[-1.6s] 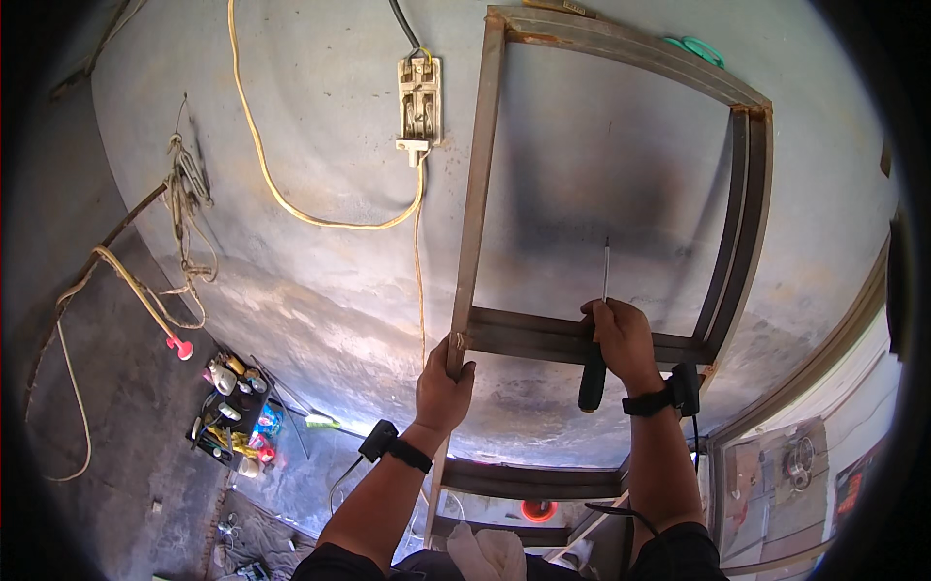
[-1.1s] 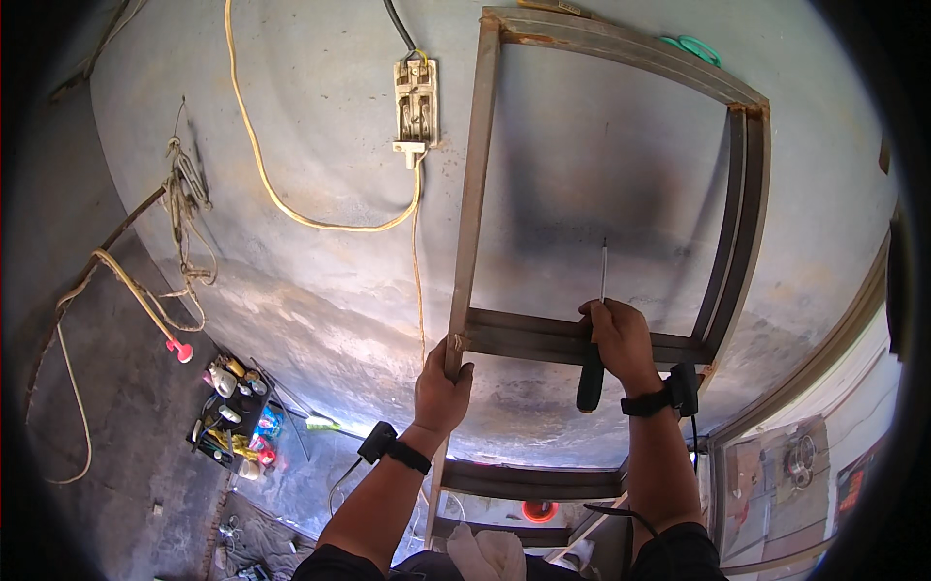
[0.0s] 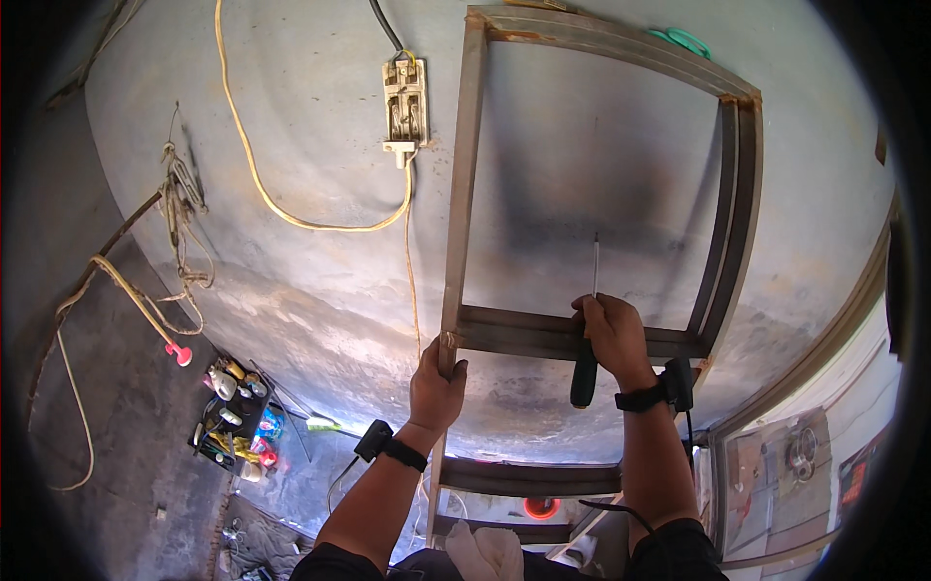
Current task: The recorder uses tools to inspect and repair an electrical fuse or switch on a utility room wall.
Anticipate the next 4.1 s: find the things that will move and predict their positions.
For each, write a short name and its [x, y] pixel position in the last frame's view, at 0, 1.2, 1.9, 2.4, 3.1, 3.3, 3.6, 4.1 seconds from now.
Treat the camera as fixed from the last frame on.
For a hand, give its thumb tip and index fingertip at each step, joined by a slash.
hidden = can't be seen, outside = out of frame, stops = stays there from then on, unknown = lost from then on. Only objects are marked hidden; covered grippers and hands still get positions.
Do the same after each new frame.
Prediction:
dark-handled screwdriver: [591, 334] [584, 330] [586, 331] [603, 321] [709, 43] [695, 33] [690, 31] [796, 62]
green-handled scissors: [681, 41] [681, 41] [681, 41] [681, 41] [681, 41] [681, 41] [670, 39] [749, 12]
right hand: [592, 298]/[582, 308] [589, 299]/[583, 320] [589, 297]/[581, 314] [609, 288]/[589, 301] [701, 55]/[707, 53] [690, 46]/[700, 47] [680, 45]/[689, 53] [789, 17]/[777, 12]

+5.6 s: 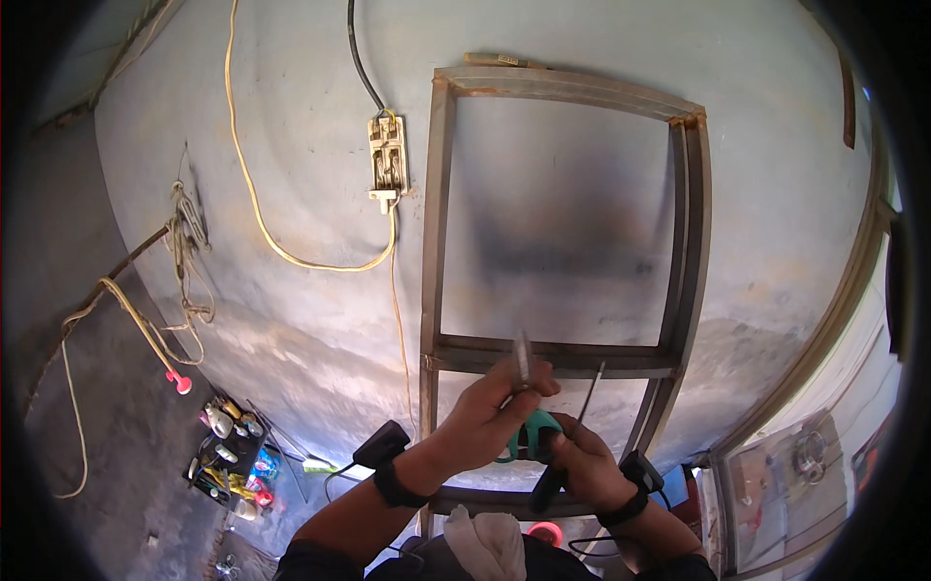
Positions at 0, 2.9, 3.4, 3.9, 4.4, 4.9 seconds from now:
dark-handled screwdriver: [572, 436] hidden [620, 346] [622, 351] [627, 361] [700, 425]
green-handled scissors: [529, 431] [570, 311] [592, 315] [594, 316] [607, 314] [722, 378]
yellow-handled pliers: [498, 60] hidden [506, 56] outside [299, 285] [366, 394]
small clear tester pen: [522, 359] hidden [438, 365] stops
left hand: [529, 397]/[547, 384] [448, 50]/[444, 40] [491, 56]/[483, 43] outside [340, 282]/[346, 292] [403, 405]/[402, 400]
right hand: [550, 439]/[533, 419] [579, 336]/[584, 325] [605, 341]/[608, 330] [606, 343]/[610, 332] [613, 342]/[615, 328] [727, 392]/[715, 388]

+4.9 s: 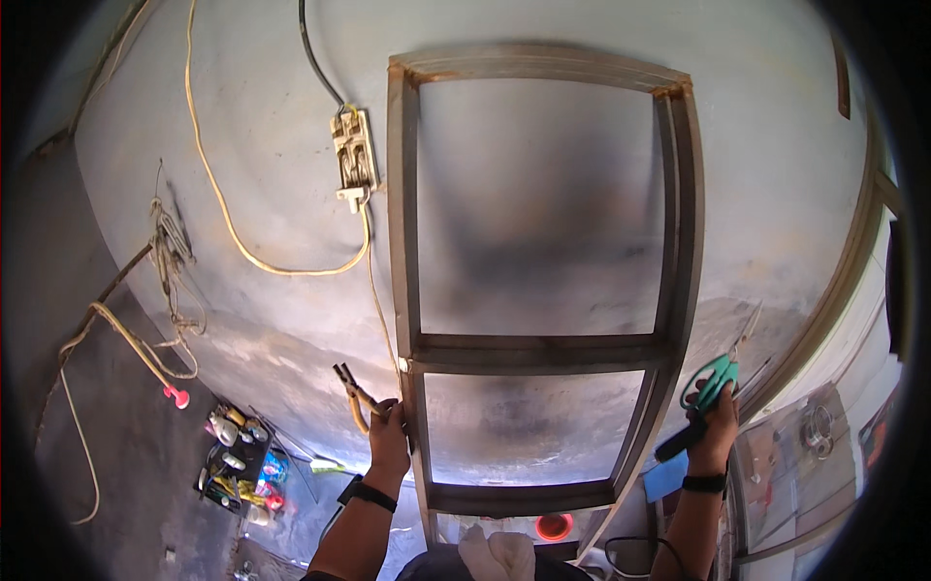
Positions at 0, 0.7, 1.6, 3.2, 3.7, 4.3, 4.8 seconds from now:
dark-handled screwdriver: [704, 417] hidden hidden hidden hidden [628, 573] outside
green-handled scissors: [726, 366] hidden [675, 393] [609, 479] [622, 477] [631, 550] outside
yellow-handled pliers: [358, 397] [350, 390] hidden hidden [371, 497] hidden hidden
left hand: [395, 406]/[395, 400] [381, 410]/[380, 400] [388, 442]/[404, 432] [373, 464]/[369, 448] [386, 506]/[386, 495] [405, 523]/[418, 509] unknown
right hand: [732, 381]/[719, 377] [660, 440]/[661, 431] [679, 443]/[679, 432] [624, 495]/[618, 484] [632, 489]/[626, 479] [635, 550]/[636, 551] outside

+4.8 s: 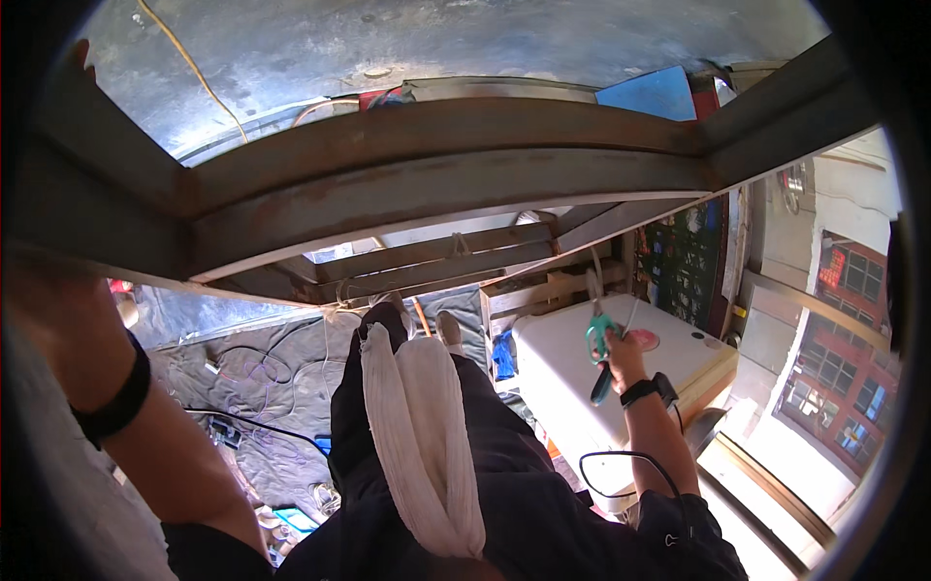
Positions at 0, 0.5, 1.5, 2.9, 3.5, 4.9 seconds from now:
dark-handled screwdriver: [612, 359] [510, 295] [414, 339] [191, 440] [218, 496] [256, 530]
green-handled scissors: [599, 320] [476, 294] [390, 348] [202, 452] [230, 501] [272, 534]
yellow-handled pliers: hidden hidden [352, 443] [302, 505] [308, 533] hidden
right hand: [606, 328]/[602, 329] [488, 300]/[484, 290] [394, 349]/[397, 342] [197, 449]/[200, 447] [225, 500]/[228, 498] [264, 537]/[262, 530]

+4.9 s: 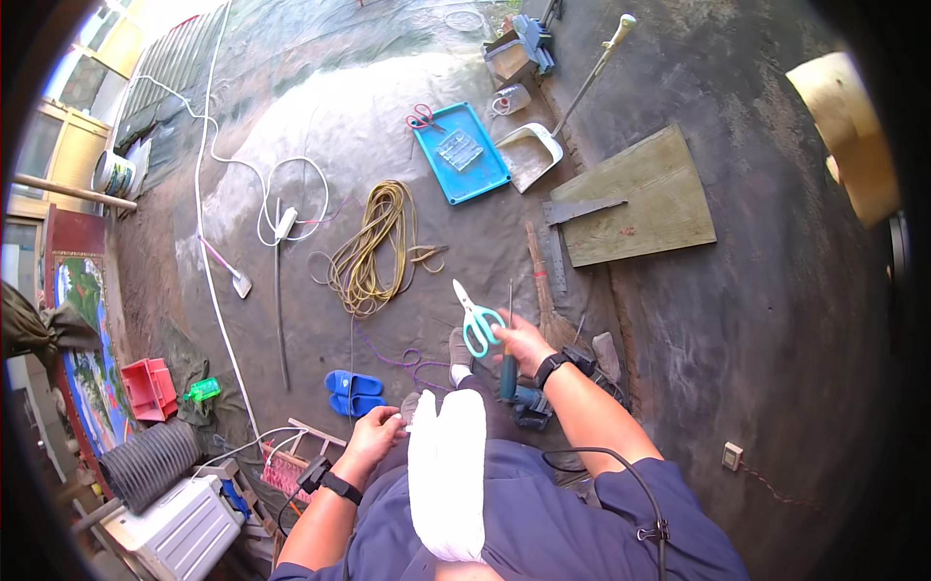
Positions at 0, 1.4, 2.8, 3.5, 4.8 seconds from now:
left hand: [398, 418]/[398, 412] [256, 270]/[262, 272] [222, 77]/[226, 83] [269, 4]/[271, 10] outside
right hand: [494, 329]/[501, 315] [483, 189]/[487, 192] outside outside outside

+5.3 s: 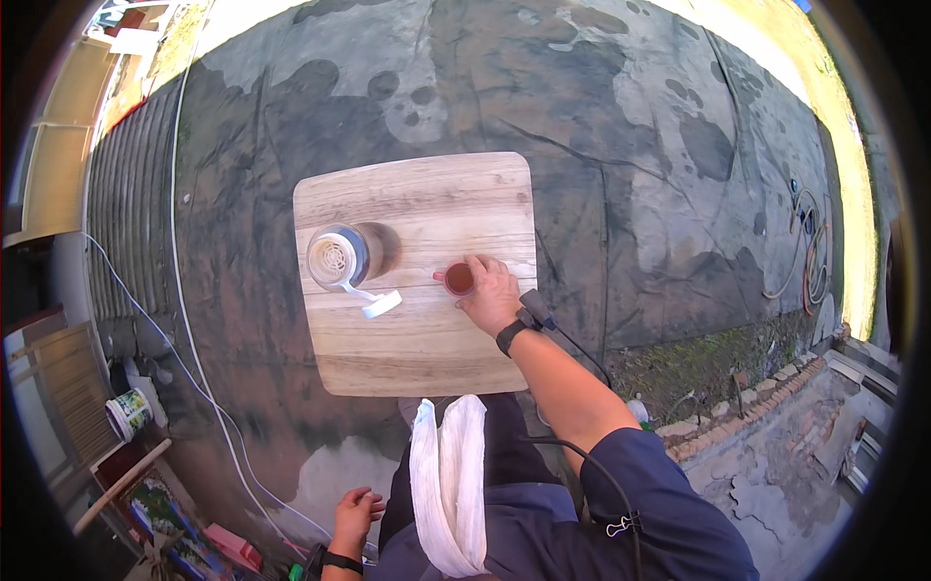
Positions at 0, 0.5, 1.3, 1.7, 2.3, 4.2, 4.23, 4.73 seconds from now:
small red teacup: [458, 277] [496, 316] [571, 456] [556, 459] [574, 454] hidden hidden hidden
left hand: [370, 494]/[370, 489] [459, 486]/[465, 441] unknown
right hand: [462, 304]/[469, 258] [500, 334]/[507, 292] [559, 448]/[596, 414] [543, 452]/[584, 415] [553, 450]/[595, 411] unknown

